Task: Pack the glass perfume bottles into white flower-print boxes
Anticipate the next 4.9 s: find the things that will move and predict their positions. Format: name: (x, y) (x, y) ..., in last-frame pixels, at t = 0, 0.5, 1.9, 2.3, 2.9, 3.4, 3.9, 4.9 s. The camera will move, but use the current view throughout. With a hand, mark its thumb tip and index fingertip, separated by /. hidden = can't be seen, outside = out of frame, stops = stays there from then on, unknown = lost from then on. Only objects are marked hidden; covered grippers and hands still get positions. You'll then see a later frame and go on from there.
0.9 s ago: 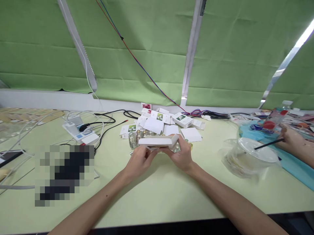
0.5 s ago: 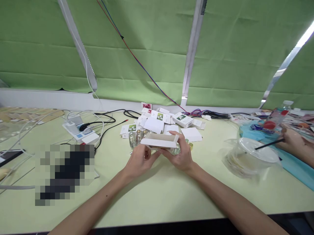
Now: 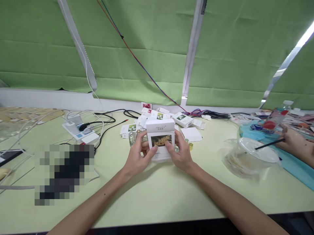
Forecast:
white box with yellow flower print: (161, 142) (168, 135) (156, 131) (157, 131) stops
left hand: (157, 146)/(152, 133) (156, 146)/(153, 130) (149, 138)/(150, 129) (151, 138)/(150, 128) (153, 141)/(153, 129) (154, 141)/(153, 128) (154, 142)/(152, 128) (154, 144)/(154, 128)
right hand: (166, 143)/(168, 129) (174, 131)/(170, 127) (168, 140)/(166, 124) (167, 141)/(164, 128) (168, 140)/(165, 128) (168, 140)/(166, 127) (169, 140)/(163, 130) (170, 138)/(164, 129)

